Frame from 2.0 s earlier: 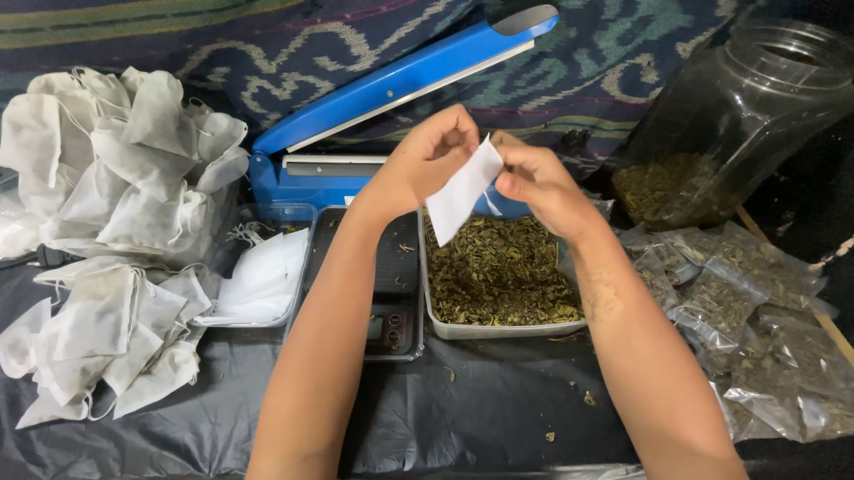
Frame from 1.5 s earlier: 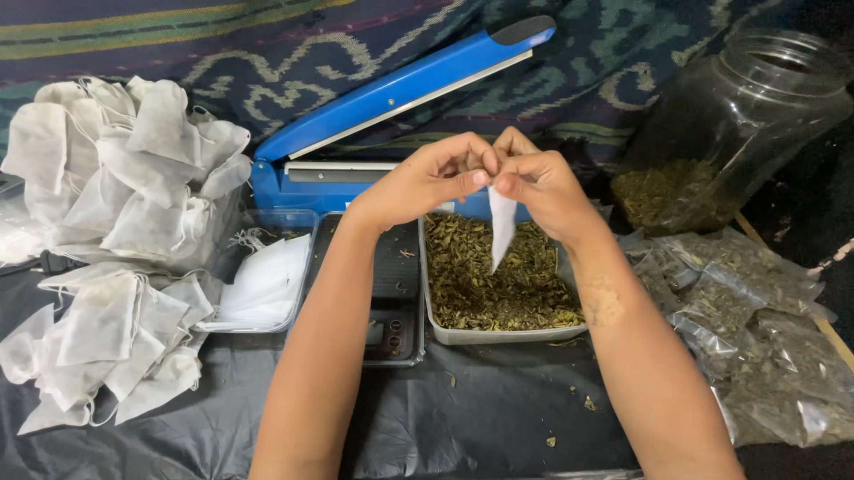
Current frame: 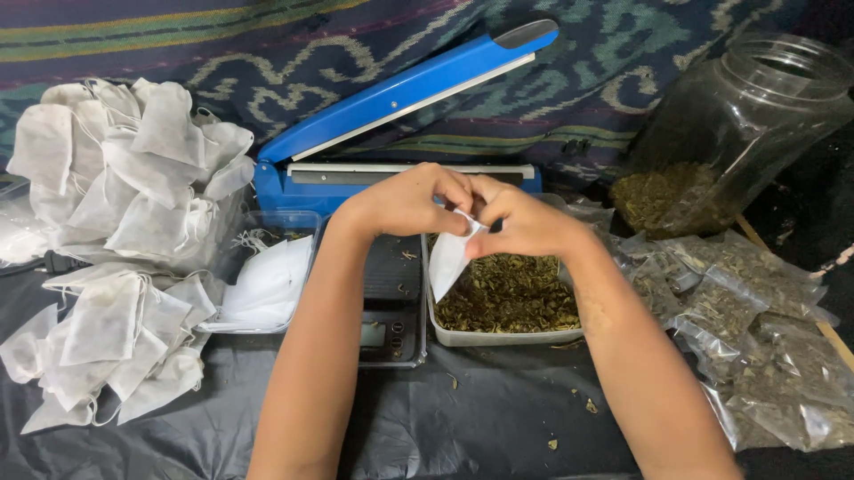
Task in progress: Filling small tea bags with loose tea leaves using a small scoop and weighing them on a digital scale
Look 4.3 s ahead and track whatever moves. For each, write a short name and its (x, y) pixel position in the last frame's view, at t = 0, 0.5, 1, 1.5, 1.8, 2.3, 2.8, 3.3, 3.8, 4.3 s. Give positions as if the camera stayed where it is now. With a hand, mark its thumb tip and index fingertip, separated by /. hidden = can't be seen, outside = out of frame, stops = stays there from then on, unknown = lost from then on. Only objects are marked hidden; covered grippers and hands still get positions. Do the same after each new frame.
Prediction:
white drawstring tea bag: (452, 253) (453, 237) (464, 184) (458, 179) (461, 183) (461, 183) (456, 179) (458, 181) stops
left hand: (475, 233)/(477, 226) (495, 205)/(490, 170) (458, 213)/(478, 165) (457, 205)/(463, 175) (461, 211)/(465, 181) (460, 212)/(463, 176) (451, 203)/(457, 173) (455, 205)/(459, 174) (458, 205)/(453, 171) (462, 220)/(459, 181)
right hand: (457, 256)/(479, 249) (458, 238)/(455, 227) (463, 207)/(474, 199) (496, 231)/(489, 232) (504, 324)/(492, 276) (504, 314)/(477, 285) (475, 324)/(465, 329) (475, 332)/(455, 335) (455, 252)/(468, 233) (463, 303)/(467, 284)

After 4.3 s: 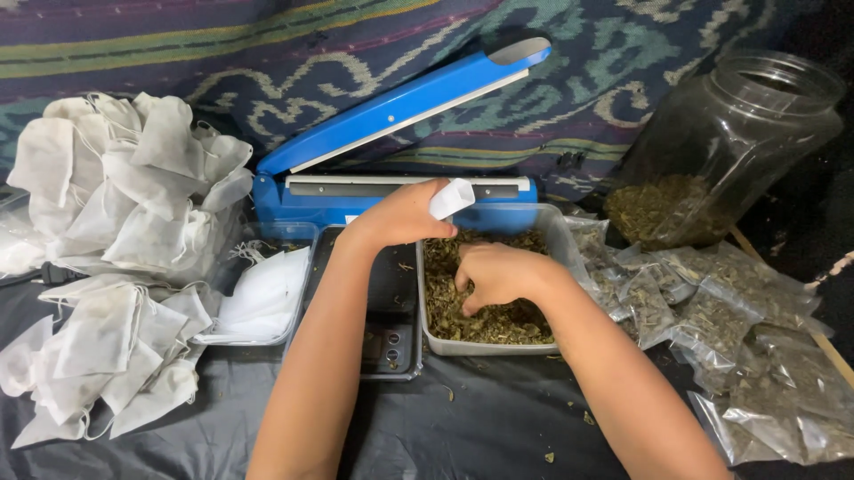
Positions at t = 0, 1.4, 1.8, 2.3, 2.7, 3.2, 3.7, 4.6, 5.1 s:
white drawstring tea bag: (451, 199) (444, 198) (438, 200) (438, 210) (449, 211) (451, 209) (455, 196) (464, 207) (446, 189)
left hand: (457, 232)/(455, 194) (445, 227)/(451, 185) (434, 228)/(447, 185) (427, 238)/(450, 203) (447, 236)/(459, 212) (453, 233)/(460, 214) (470, 224)/(473, 220) (477, 236)/(476, 206) (452, 217)/(460, 184)
right hand: (459, 315)/(463, 296) (470, 331)/(475, 317) (463, 282)/(459, 271) (479, 200)/(485, 200) (467, 211)/(463, 201) (464, 199)/(462, 191) (475, 178)/(460, 166) (471, 317)/(473, 281) (458, 286)/(461, 268)

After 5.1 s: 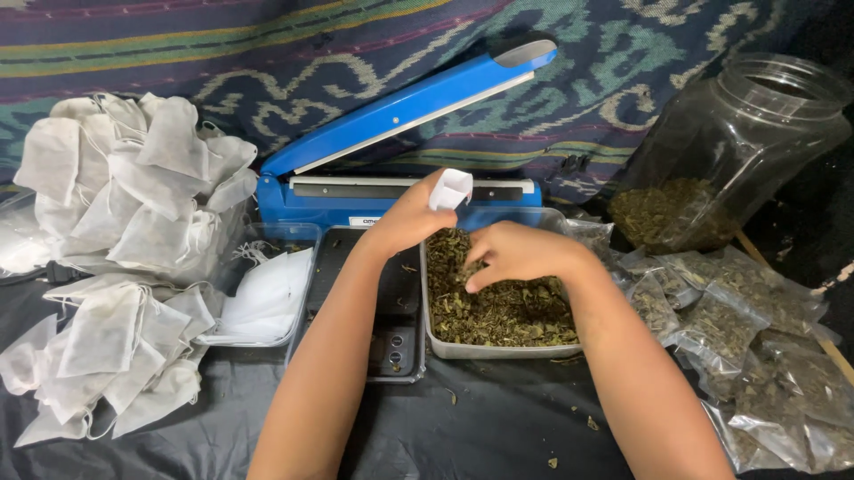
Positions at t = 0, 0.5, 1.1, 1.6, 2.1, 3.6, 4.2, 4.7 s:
white drawstring tea bag: (450, 191) (455, 206) (456, 215) (451, 193) (447, 187) (463, 219) (447, 188) (440, 188)
left hand: (455, 219)/(464, 186) (454, 233)/(469, 195) (465, 239)/(471, 201) (450, 222)/(461, 193) (460, 210)/(448, 174) (477, 250)/(484, 220) (475, 220)/(473, 190) (464, 181)/(471, 180)
right hand: (461, 287)/(464, 270) (480, 219)/(477, 213) (471, 215)/(462, 204) (491, 192)/(480, 196) (468, 339)/(455, 307) (472, 217)/(470, 195) (509, 206)/(494, 210) (475, 319)/(465, 279)

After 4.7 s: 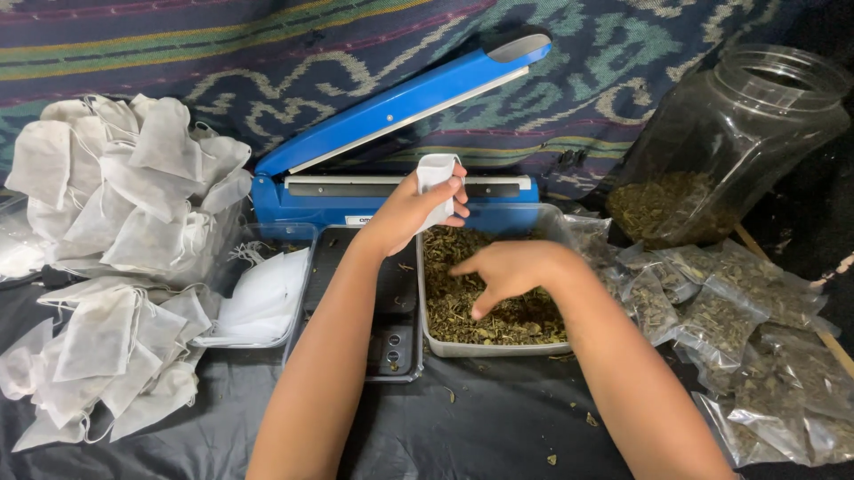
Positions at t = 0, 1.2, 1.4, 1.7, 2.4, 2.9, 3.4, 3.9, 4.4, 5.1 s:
white drawstring tea bag: (435, 187) (459, 208) (461, 202) (458, 204) (455, 216) (475, 216) (462, 209) (446, 218) (382, 178) (372, 273)
left hand: (459, 179)/(466, 178) (475, 236)/(472, 210) (471, 229)/(478, 205) (453, 236)/(486, 197) (477, 249)/(497, 210) (484, 245)/(495, 215) (475, 193)/(473, 205) (462, 197)/(463, 195) (362, 172)/(386, 167) (376, 267)/(398, 249)
right hand: (472, 318)/(462, 278) (476, 203)/(464, 186) (481, 195)/(477, 164) (480, 215)/(456, 200) (460, 213)/(468, 212) (468, 193)/(490, 202) (477, 183)/(476, 183) (478, 177)/(467, 180) (468, 190)/(458, 194) (466, 202)/(457, 206)

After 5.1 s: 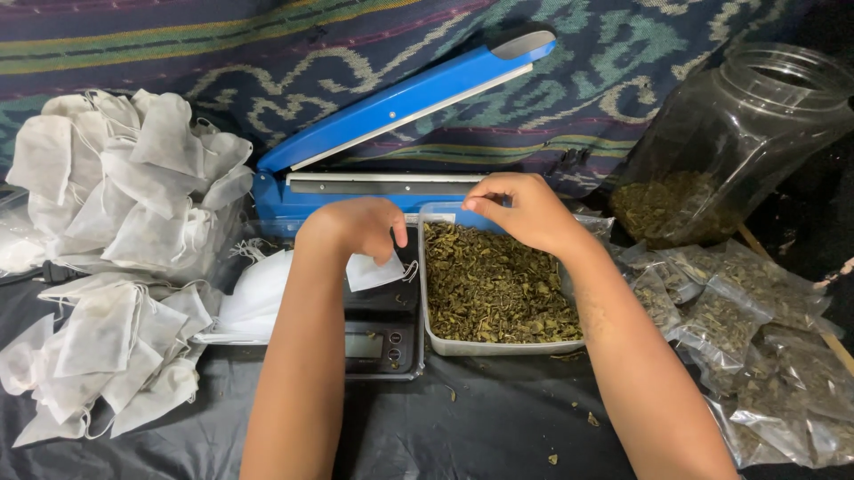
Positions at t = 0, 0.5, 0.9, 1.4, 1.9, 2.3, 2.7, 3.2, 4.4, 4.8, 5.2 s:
white drawstring tea bag: (375, 271) (380, 273) (382, 273) (432, 218) (466, 183) (489, 196) (470, 194) (455, 186) (457, 186) (456, 195) (449, 208)
left hand: (379, 264)/(401, 247) (402, 277)/(407, 262) (411, 282)/(411, 267) (431, 170)/(432, 168) (464, 142)/(459, 148) (464, 199)/(437, 105) (509, 225)/(458, 117) (476, 210)/(460, 121) (472, 211)/(480, 186) (470, 222)/(469, 187) (451, 235)/(461, 201)
right hand: (471, 200)/(462, 204) (470, 198)/(460, 204) (469, 200)/(459, 206) (461, 206)/(453, 199) (447, 216)/(469, 162) (486, 186)/(498, 137) (467, 192)/(483, 123) (485, 170)/(465, 152) (491, 306)/(482, 293) (470, 254)/(461, 247) (478, 218)/(471, 207)

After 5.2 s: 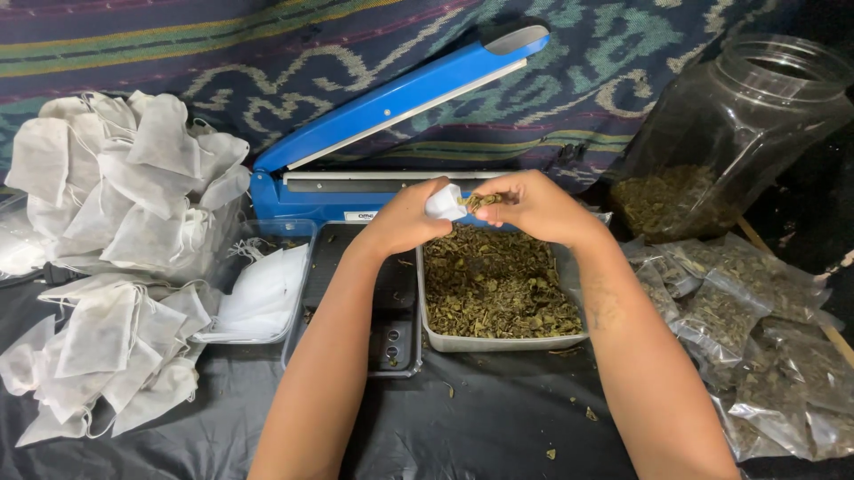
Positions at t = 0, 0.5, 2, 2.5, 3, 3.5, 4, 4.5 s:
white drawstring tea bag: (446, 204) (457, 218) (478, 210) (474, 208) (468, 210) (460, 206) (388, 201) (375, 251)
left hand: (448, 231)/(457, 197) (464, 242)/(462, 201) (488, 209)/(499, 188) (454, 181)/(472, 187) (460, 174)/(476, 165) (467, 194)/(471, 184) (380, 191)/(381, 181) (372, 265)/(373, 253)
right hand: (475, 214)/(468, 203) (471, 223)/(462, 205) (472, 183)/(477, 180) (469, 186)/(485, 186) (454, 210)/(464, 198) (471, 181)/(483, 178) (483, 164)/(487, 167) (480, 167)/(489, 173)

